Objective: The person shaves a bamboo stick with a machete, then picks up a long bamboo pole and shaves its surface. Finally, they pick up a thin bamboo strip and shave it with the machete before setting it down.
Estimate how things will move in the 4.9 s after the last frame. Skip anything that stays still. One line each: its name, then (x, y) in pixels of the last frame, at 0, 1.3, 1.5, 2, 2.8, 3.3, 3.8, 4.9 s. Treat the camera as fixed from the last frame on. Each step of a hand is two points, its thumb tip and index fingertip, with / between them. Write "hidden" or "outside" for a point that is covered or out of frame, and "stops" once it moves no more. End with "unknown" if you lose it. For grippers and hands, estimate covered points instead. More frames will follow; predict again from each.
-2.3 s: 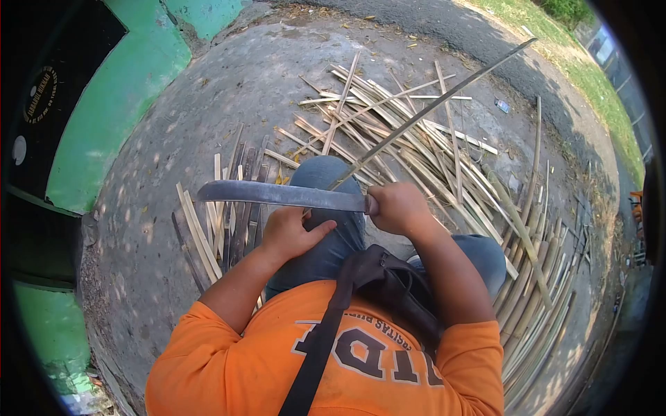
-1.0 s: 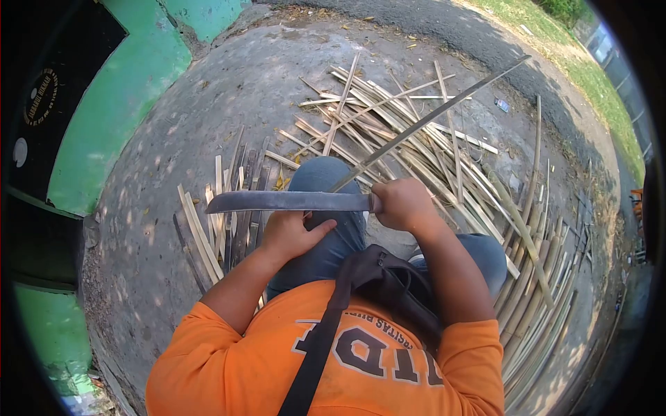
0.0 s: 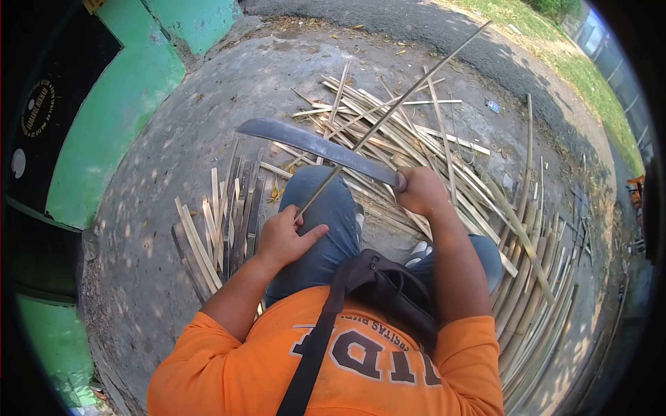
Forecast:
machete: (328, 150) (417, 86) (471, 88) (506, 115) (464, 116) (421, 97) (351, 124) (318, 166)
long flat bamboo strip: (356, 148) (374, 153) (360, 138) (392, 151) (425, 146) (397, 141) (365, 158) (344, 168)
left hand: (326, 231)/(297, 225) (307, 251)/(279, 248) (285, 252)/(262, 254) (289, 276)/(268, 276) (350, 247)/(341, 209) (342, 234)/(334, 223) (336, 228)/(325, 224) (327, 230)/(315, 224)
right hand: (399, 183)/(403, 183) (423, 157)/(432, 165) (436, 147)/(435, 165) (461, 146)/(446, 137) (419, 168)/(407, 160) (403, 175)/(406, 185) (415, 185)/(423, 177) (393, 182)/(398, 184)

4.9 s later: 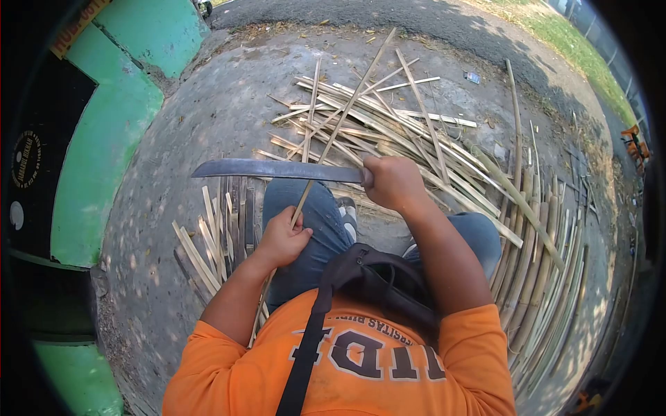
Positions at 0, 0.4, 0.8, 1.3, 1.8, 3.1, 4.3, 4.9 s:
machete: (289, 170) (305, 141) (343, 84) (445, 56) (398, 49) (384, 62) (291, 169) (284, 174)
long flat bamboo strip: (317, 166) (318, 163) (319, 157) (320, 149) (324, 144) (321, 132) (304, 152) (301, 156)
left hand: (310, 231)/(297, 227) (313, 232)/(298, 227) (312, 233)/(295, 229) (313, 231)/(297, 229) (313, 226)/(299, 226) (292, 209)/(296, 226) (290, 203)/(294, 221) (307, 218)/(292, 225)
right hand: (368, 172)/(374, 173) (385, 163)/(387, 164) (401, 141)/(410, 140) (427, 127)/(434, 141) (412, 135)/(424, 141) (403, 143)/(418, 152) (366, 191)/(375, 176) (363, 187)/(369, 182)

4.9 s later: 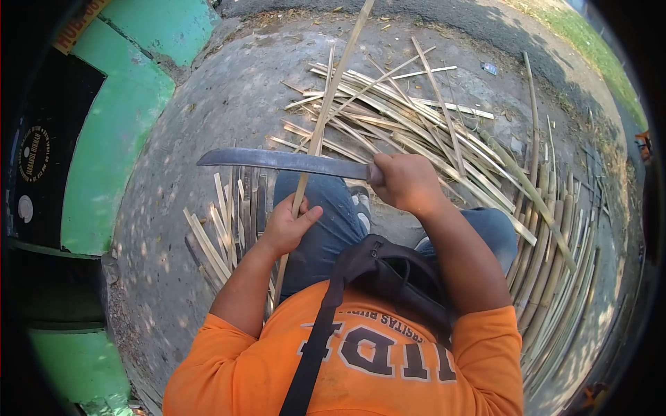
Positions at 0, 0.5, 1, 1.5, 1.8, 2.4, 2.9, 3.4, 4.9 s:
machete: (296, 162) (298, 163) (300, 169) (302, 157) (297, 169) (298, 175) (289, 176) (294, 148) (319, 121)
long flat bamboo strip: (313, 144) (315, 150) (318, 156) (321, 151) (320, 157) (323, 154) (321, 155) (333, 144) (337, 147)
left hand: (319, 208)/(303, 214) (322, 208)/(305, 214) (324, 208)/(308, 214) (324, 209)/(308, 215) (325, 210)/(308, 216) (325, 212)/(308, 217) (326, 214)/(307, 217) (325, 218)/(308, 219) (328, 223)/(306, 222)
right hand: (378, 177)/(384, 172) (381, 175)/(386, 178) (384, 182)/(386, 180) (383, 172)/(387, 173) (382, 185)/(383, 182) (382, 175)/(387, 175) (373, 179)/(377, 176) (381, 170)/(387, 168) (401, 146)/(408, 146)

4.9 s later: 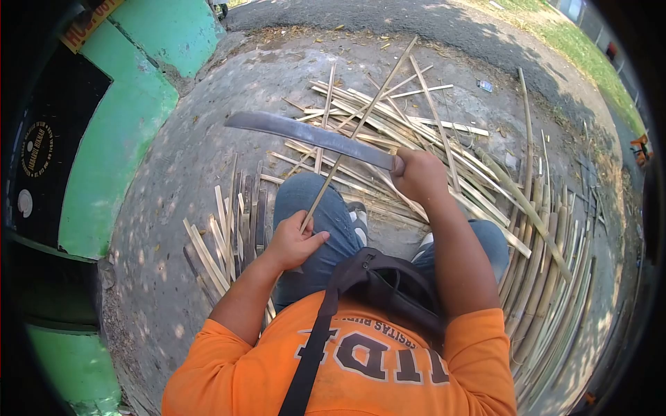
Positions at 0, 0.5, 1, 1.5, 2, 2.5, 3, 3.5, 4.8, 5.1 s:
machete: (321, 138) (344, 93) (319, 151) (306, 164) (316, 143) (333, 124) (316, 158) (305, 167) (330, 139) (327, 137)
long flat bamboo strip: (337, 163) (335, 149) (333, 162) (329, 173) (327, 166) (332, 172) (345, 161) (343, 154) (339, 161) (337, 161)
left hand: (327, 235)/(307, 233) (317, 226)/(307, 224) (328, 237)/(310, 224) (326, 236)/(312, 224) (326, 234)/(312, 224) (326, 236)/(315, 225) stops
right hand: (397, 163)/(403, 163) (398, 156)/(415, 155) (396, 173)/(399, 173) (387, 171)/(390, 172) (391, 169)/(395, 169) (404, 159)/(405, 160) (390, 172)/(393, 174) (381, 183)/(384, 182) (395, 167)/(406, 152) (391, 174)/(406, 163)

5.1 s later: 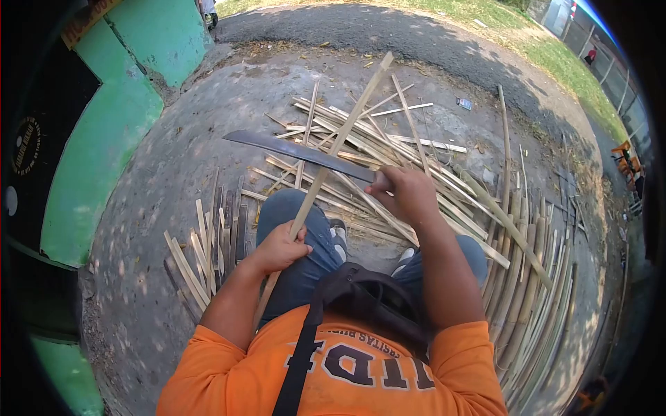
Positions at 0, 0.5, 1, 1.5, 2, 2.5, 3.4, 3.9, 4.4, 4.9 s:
machete: (310, 156) (301, 167) (308, 162) (289, 198) (296, 195) (328, 139) (292, 216) (320, 144) (320, 151) (291, 206)
right hand: (371, 192)/(385, 181) (375, 186)/(381, 187) (379, 184)/(386, 184) (365, 199)/(369, 198) (372, 201)/(377, 200) (391, 177)/(397, 179) (368, 206)/(370, 201) (386, 181)/(391, 179) (391, 182)/(394, 184) (368, 202)/(372, 202)

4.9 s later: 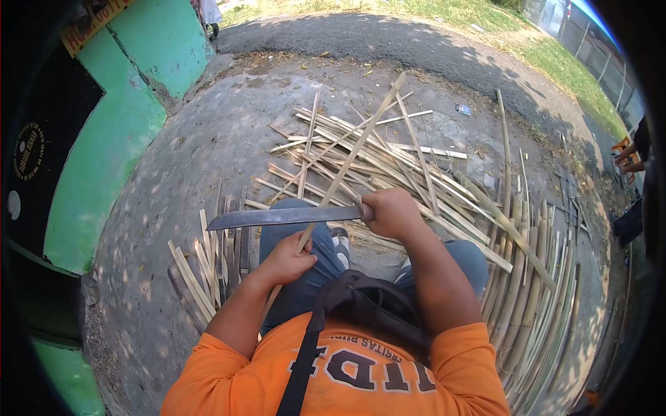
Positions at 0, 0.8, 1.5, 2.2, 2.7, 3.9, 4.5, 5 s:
machete: (293, 215) (289, 219) (295, 210) (291, 214) (317, 158) (315, 165) (304, 188) (290, 210)
right hand: (369, 210)/(373, 210) (364, 215)/(368, 213) (370, 210)/(373, 209) (367, 213)/(370, 213) (368, 205)/(386, 205) (374, 198)/(383, 195) (375, 201)/(383, 200) (365, 210)/(368, 208)

